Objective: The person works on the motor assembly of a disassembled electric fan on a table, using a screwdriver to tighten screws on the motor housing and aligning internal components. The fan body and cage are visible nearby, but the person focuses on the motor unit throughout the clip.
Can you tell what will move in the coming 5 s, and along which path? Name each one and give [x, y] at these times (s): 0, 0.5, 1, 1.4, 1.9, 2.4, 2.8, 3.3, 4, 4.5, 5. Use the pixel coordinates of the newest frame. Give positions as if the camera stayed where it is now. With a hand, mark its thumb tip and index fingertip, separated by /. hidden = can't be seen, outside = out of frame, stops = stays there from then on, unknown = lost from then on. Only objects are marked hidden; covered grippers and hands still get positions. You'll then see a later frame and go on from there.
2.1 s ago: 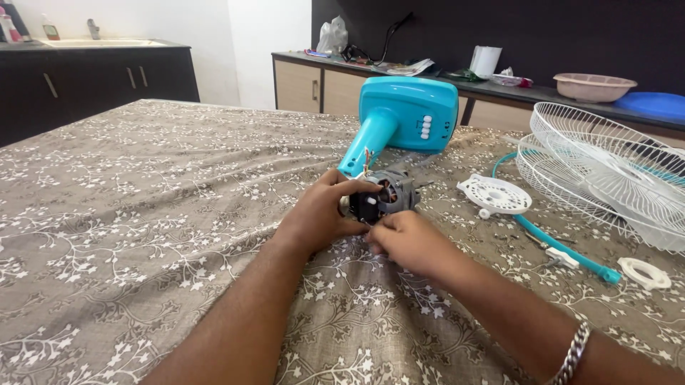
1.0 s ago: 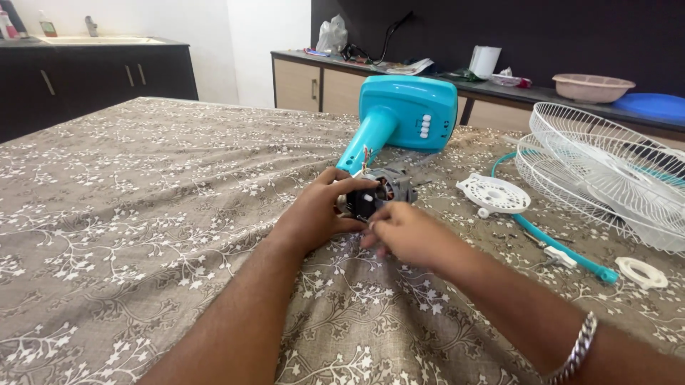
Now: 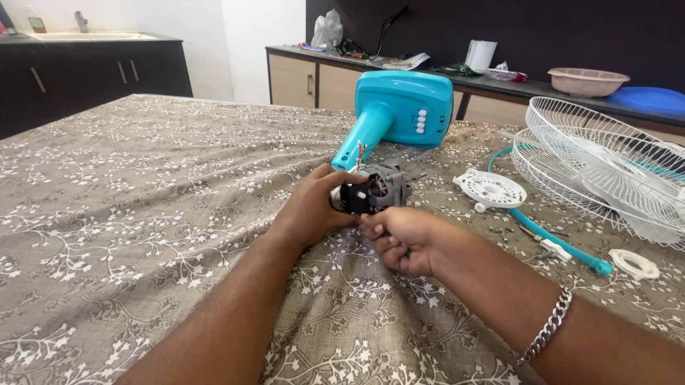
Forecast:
green-handled screwdriver: hidden [407, 219] [451, 219] [457, 217] [451, 230] stops
fan motor assembly: [374, 189] [369, 188] [373, 188] [376, 186] [380, 195] [379, 192] [376, 192] [376, 193] [397, 193] stops
small metal screw: hidden hidden hidden hidden hidden hidden hidden hidden [448, 199] [424, 196] [426, 189]
left hand: [358, 225]/[364, 177] [349, 211]/[359, 171] [361, 184]/[344, 176] [359, 178]/[351, 172] [366, 187]/[357, 182] [359, 178]/[360, 181] [320, 150]/[340, 171] [345, 173]/[346, 178] [385, 174]/[385, 167] [425, 204]/[424, 191] [419, 194]/[423, 159]
right hand: [365, 218]/[373, 225] [403, 205]/[403, 207] [439, 223]/[439, 219] [441, 221]/[443, 218] [493, 208]/[495, 205] [510, 231]/[512, 231] [508, 224]/[512, 223] [498, 223]/[502, 220] [453, 207]/[450, 196] [436, 208]/[431, 198] [433, 204]/[435, 187]

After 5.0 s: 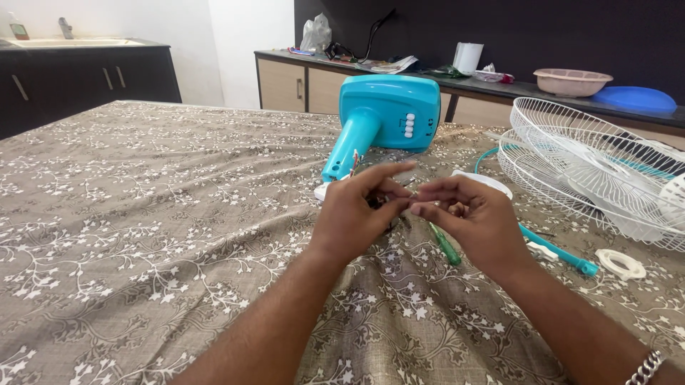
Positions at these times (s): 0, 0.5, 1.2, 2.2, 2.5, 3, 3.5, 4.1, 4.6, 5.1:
small metal screw: [413, 198] [400, 176] [382, 176] [384, 176] [386, 175] [386, 175] [390, 177] [409, 185] [409, 188] [411, 192]
left hand: [406, 204]/[409, 167] [392, 182]/[382, 137] [377, 181]/[372, 148] [385, 182]/[387, 160] [383, 181]/[387, 165] [383, 181]/[387, 168] [387, 183]/[387, 170] [405, 197]/[402, 179] [404, 196]/[398, 177] [409, 199]/[400, 186]
right hand: [420, 213]/[422, 195] [493, 209]/[493, 206] [485, 244]/[481, 246] [515, 201]/[511, 196] [499, 233]/[499, 228] [501, 229]/[502, 233] [481, 200]/[471, 207] [433, 201]/[422, 188] [431, 199]/[429, 194] [432, 199]/[431, 192]

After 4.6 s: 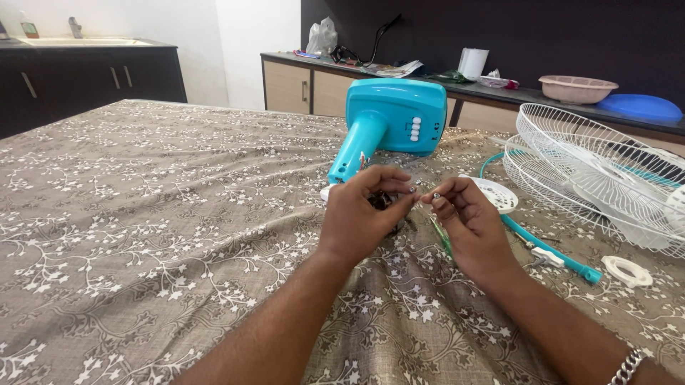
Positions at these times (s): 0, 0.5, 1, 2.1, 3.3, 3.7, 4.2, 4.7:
small metal screw: [415, 190] [417, 194] [417, 197] [421, 202] [417, 185] [417, 185] [416, 185] [440, 194]
left hand: [410, 198]/[404, 179] [415, 201]/[407, 188] [419, 203]/[403, 178] [420, 208]/[409, 170] [416, 195]/[399, 175] [414, 197]/[400, 177] [415, 196]/[402, 177] [435, 207]/[435, 185]
right hand: [437, 202]/[434, 197] [438, 202]/[436, 194] [438, 205]/[435, 179] [438, 202]/[429, 191] [485, 240]/[481, 234] [480, 237]/[474, 229] [477, 218]/[473, 216] [452, 200]/[443, 196]

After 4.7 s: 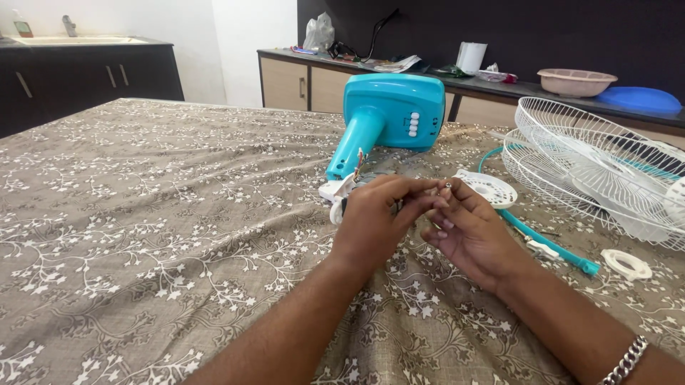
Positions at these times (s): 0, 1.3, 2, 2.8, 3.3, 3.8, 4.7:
small metal screw: [440, 190] hidden hidden hidden hidden [424, 189] [415, 182]
left hand: [434, 203]/[435, 181] [437, 208]/[409, 204] [431, 194]/[410, 200] [430, 203]/[438, 184] [421, 194]/[418, 186] [417, 193]/[414, 183] [412, 190]/[408, 181]
right hand: [452, 196]/[442, 192] [479, 207]/[475, 201] [481, 236]/[478, 233] [446, 197]/[438, 198] [439, 195]/[434, 193] [439, 190]/[435, 188] [459, 203]/[452, 193]

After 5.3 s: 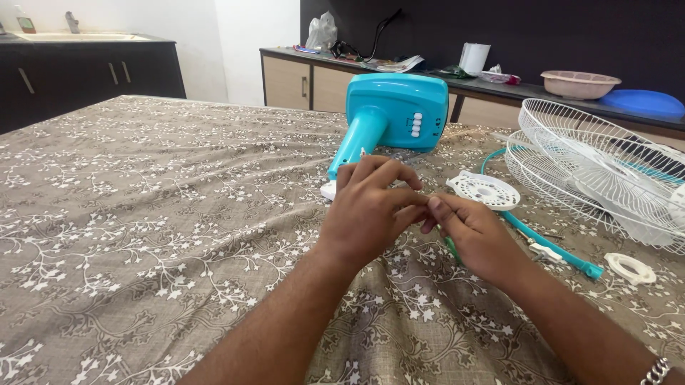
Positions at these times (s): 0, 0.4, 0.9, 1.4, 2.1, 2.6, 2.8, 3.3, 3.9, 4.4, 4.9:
fan motor assembly: [381, 202] [381, 202] [381, 202] [361, 171] [369, 187] [375, 201] [374, 208] [379, 205] [375, 198] [374, 192] [374, 191]
turquoise fan base and stand: [386, 115] [386, 115] [386, 115] [370, 94] [347, 91] [335, 96] [307, 97] [248, 124] [189, 156] [184, 158] [179, 156]
left hand: [425, 210]/[422, 203] [328, 155]/[320, 149] [341, 145]/[315, 153] [346, 140]/[340, 162] [333, 129]/[337, 148] [320, 134]/[331, 151] [313, 137]/[316, 155] [312, 156]/[312, 167] [298, 167]/[278, 181] [313, 192]/[314, 197] [360, 223]/[345, 210]
right hand: [434, 201]/[415, 216] [475, 182]/[475, 209] [343, 159]/[395, 138] [341, 174]/[373, 156] [358, 182]/[388, 164] [357, 187]/[390, 170] [358, 190]/[396, 175] [361, 190]/[384, 162] [361, 166]/[375, 156] [418, 152]/[404, 156] [400, 174]/[396, 166]

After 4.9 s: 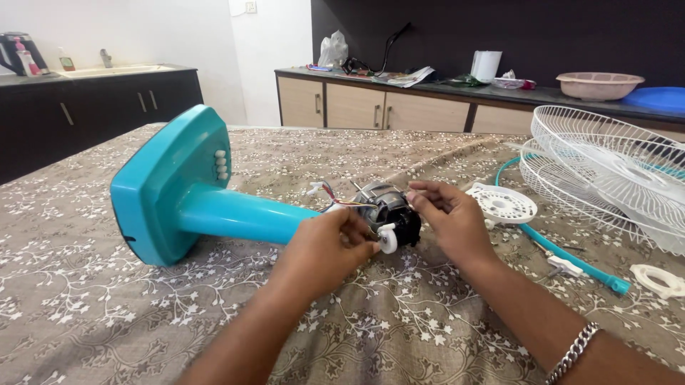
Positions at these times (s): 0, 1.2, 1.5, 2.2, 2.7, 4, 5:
green-handled screwdriver: [462, 259] [462, 259] [462, 259] [462, 259] [466, 256] [411, 195] [399, 200]
left hand: [373, 250]/[358, 237] [378, 244]/[370, 214] [383, 241]/[368, 212] [377, 239]/[369, 205] [379, 237]/[368, 202] [387, 235]/[369, 199] [387, 237]/[380, 193]
right hand: [413, 198]/[409, 189] [393, 204]/[387, 198] [388, 202]/[381, 197] [382, 191]/[389, 181] [450, 264]/[466, 254] [410, 199]/[409, 186] [402, 204]/[398, 173]

